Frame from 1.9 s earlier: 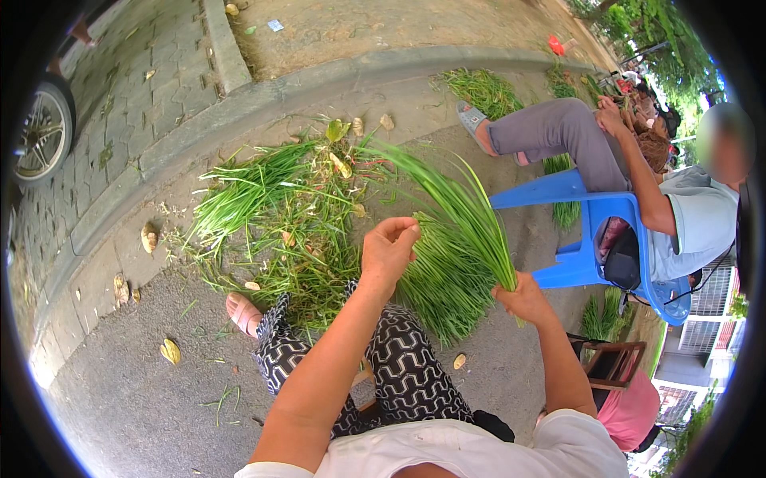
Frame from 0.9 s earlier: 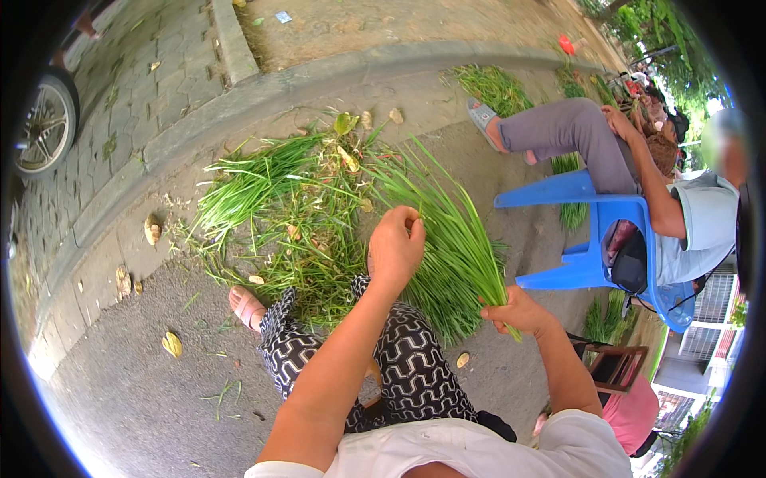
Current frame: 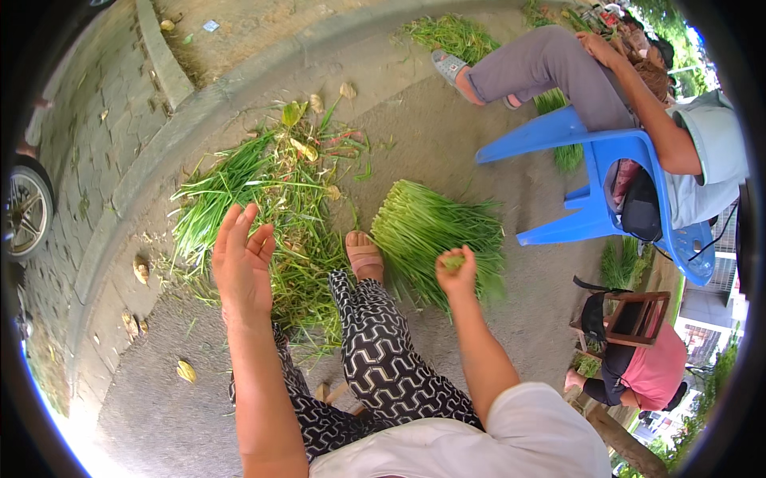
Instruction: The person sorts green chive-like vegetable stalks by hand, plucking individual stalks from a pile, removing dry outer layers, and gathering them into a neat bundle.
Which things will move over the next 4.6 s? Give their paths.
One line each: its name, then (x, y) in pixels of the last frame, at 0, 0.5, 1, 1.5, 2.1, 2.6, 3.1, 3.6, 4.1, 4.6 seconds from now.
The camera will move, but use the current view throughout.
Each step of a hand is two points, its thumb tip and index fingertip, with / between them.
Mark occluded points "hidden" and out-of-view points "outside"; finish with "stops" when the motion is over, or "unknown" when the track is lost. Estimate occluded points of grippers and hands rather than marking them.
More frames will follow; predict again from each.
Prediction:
bundle of cleaned chives: (461, 265) (433, 242) hidden hidden hidden hidden hidden hidden hidden hidden
loose pile of long chives: (219, 194) (219, 194) (219, 194) (219, 194) (219, 194) (232, 206) (217, 194) (219, 192) (225, 202) (225, 202)
left hand: (241, 217)/(239, 206) (237, 230)/(232, 217) (250, 221)/(245, 211) (249, 227)/(253, 214) (213, 226)/(191, 190) (230, 232)/(218, 212) (225, 234)/(207, 211) (212, 235)/(210, 227) (236, 266)/(236, 256) (209, 291)/(206, 284)
right hand: (467, 245)/(461, 253) (423, 217)/(413, 218) (428, 207)/(411, 218) (392, 244)/(396, 253) (372, 255)/(369, 252) (369, 259)/(368, 264) stops

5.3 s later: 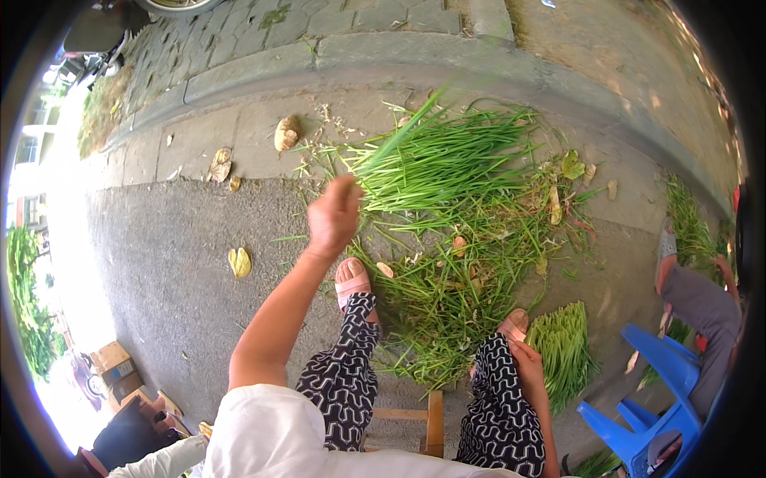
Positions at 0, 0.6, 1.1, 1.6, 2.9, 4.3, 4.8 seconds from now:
handful of untrimmed chives: hidden hidden hidden hidden (423, 140) (508, 242) (550, 265)
left hand: (358, 194)/(356, 184) (402, 222)/(402, 217) (401, 205)/(402, 203) (396, 202)/(398, 202) (421, 173)/(420, 173) (444, 278)/(442, 258) (466, 242)/(459, 220)
right hand: (512, 347)/(508, 341) (514, 348)/(508, 342) (514, 348)/(506, 343) (508, 348)/(501, 346) (508, 346)/(502, 348) (487, 261)/(493, 260) (532, 271)/(538, 267)

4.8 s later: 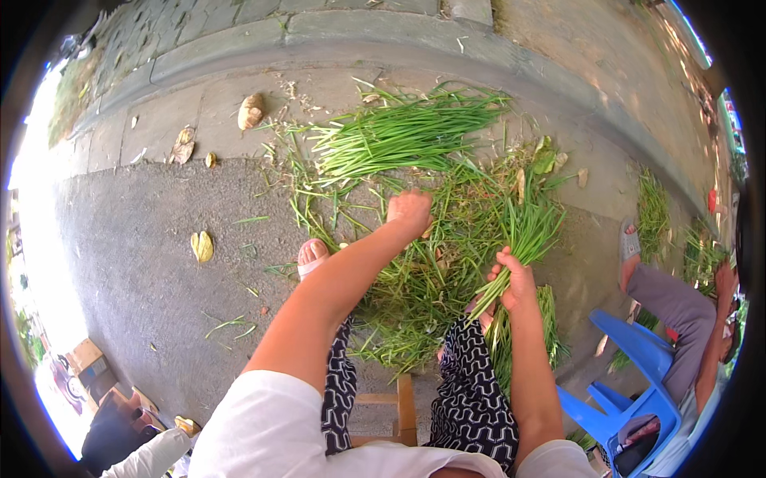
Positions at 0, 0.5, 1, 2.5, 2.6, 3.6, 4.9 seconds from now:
handful of untrimmed chives: (518, 249) (543, 253) (517, 234) (297, 241) (282, 231) (342, 235) (319, 235)
left hand: (432, 223)/(425, 201) (432, 233)/(443, 225) (421, 265)/(419, 245) (325, 209)/(345, 223) (308, 199)/(326, 213) (414, 231)/(424, 224) (374, 231)/(383, 216)
right hand: (500, 254)/(506, 251) (523, 258)/(527, 252) (494, 251)/(496, 240) (442, 326)/(432, 310) (441, 319)/(428, 302) (435, 337)/(432, 326) (507, 338)/(485, 297)

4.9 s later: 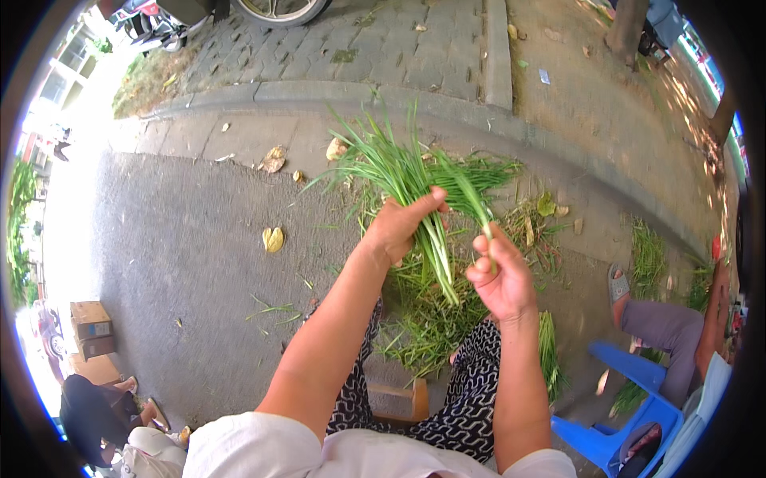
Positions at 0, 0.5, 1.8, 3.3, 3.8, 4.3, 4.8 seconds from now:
handful of untrimmed chives: (413, 197) (434, 203) (398, 189) (422, 196) (387, 189) (417, 198) (410, 194)
small bundle of cleaned chives: (475, 206) (478, 208) (478, 212) (492, 213) (570, 228) (464, 215) (508, 210)
left hand: (440, 194)/(441, 196) (464, 215)/(461, 213) (424, 203)/(424, 201) (460, 209)/(457, 209) (419, 177)/(422, 188) (447, 205)/(449, 215) (445, 200)/(445, 198)
right hand: (498, 245)/(487, 226) (454, 262)/(446, 273) (476, 241)/(470, 236) (474, 245)/(471, 247) (561, 226)/(549, 216) (441, 244)/(440, 240) (500, 229)/(493, 231)

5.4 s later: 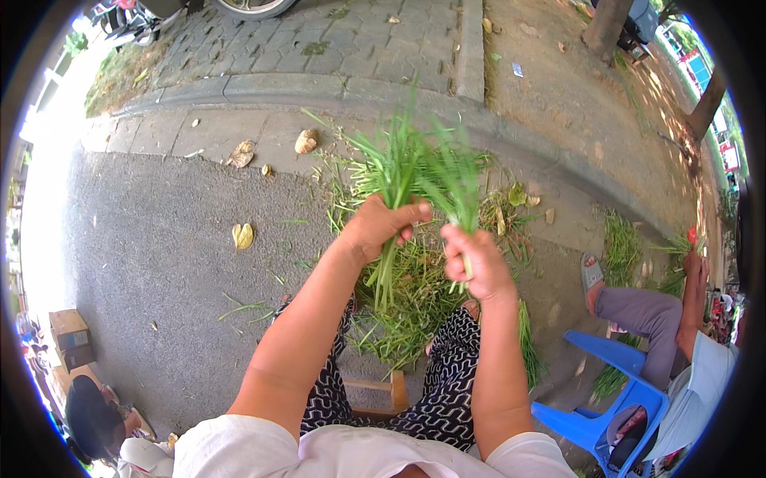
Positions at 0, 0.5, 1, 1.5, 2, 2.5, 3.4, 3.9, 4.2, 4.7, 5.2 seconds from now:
handful of untrimmed chives: (395, 191) (396, 196) (414, 203) (411, 207) (411, 205) (411, 204) (351, 249) (395, 250) (397, 223) (452, 219) (470, 222)
small bundle of cleaned chives: (462, 209) (476, 215) (456, 216) (478, 209) (485, 216) (471, 208) (414, 239) (474, 240) (527, 235) (526, 237) (533, 234)
left hand: (425, 206)/(421, 209) (413, 185)/(427, 186) (435, 203)/(442, 204) (434, 198)/(441, 202) (439, 202)/(442, 207) (440, 203)/(443, 207) (374, 254)/(395, 244) (422, 263)/(430, 263) (424, 231)/(427, 226) (485, 225)/(481, 226) (504, 243)/(496, 241)
right hand: (460, 226)/(453, 237) (462, 223)/(461, 233) (432, 241)/(434, 248) (462, 226)/(459, 236) (465, 227)/(467, 234) (466, 223)/(459, 234) (391, 296)/(391, 298) (446, 283)/(444, 278) (515, 249)/(509, 242) (510, 244)/(504, 246) (512, 239)/(496, 245)

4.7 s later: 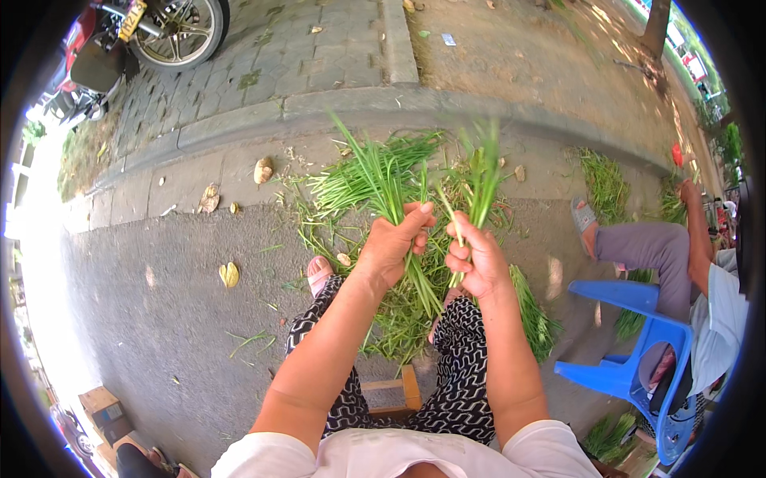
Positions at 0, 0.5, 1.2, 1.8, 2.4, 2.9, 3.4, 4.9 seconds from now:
handful of untrimmed chives: (395, 209) (413, 207) (397, 212) (400, 216) (376, 209) (415, 218) (419, 219) (440, 228)
small bundle of cleaned chives: (478, 206) (487, 200) (513, 194) (473, 200) (546, 204) (504, 196) (501, 205) (499, 201)
left hand: (428, 206)/(429, 207) (454, 219)/(448, 218) (428, 212)/(436, 213) (434, 221)/(438, 227) (411, 213)/(413, 215) (453, 239)/(449, 243) (447, 232)/(455, 237) (465, 248)/(468, 255)
right hand: (462, 218)/(458, 222) (464, 212)/(451, 222) (497, 200)/(487, 202) (457, 205)/(451, 215) (526, 197)/(525, 204) (483, 202)/(482, 208) (481, 212)/(481, 210) (476, 212)/(478, 213)

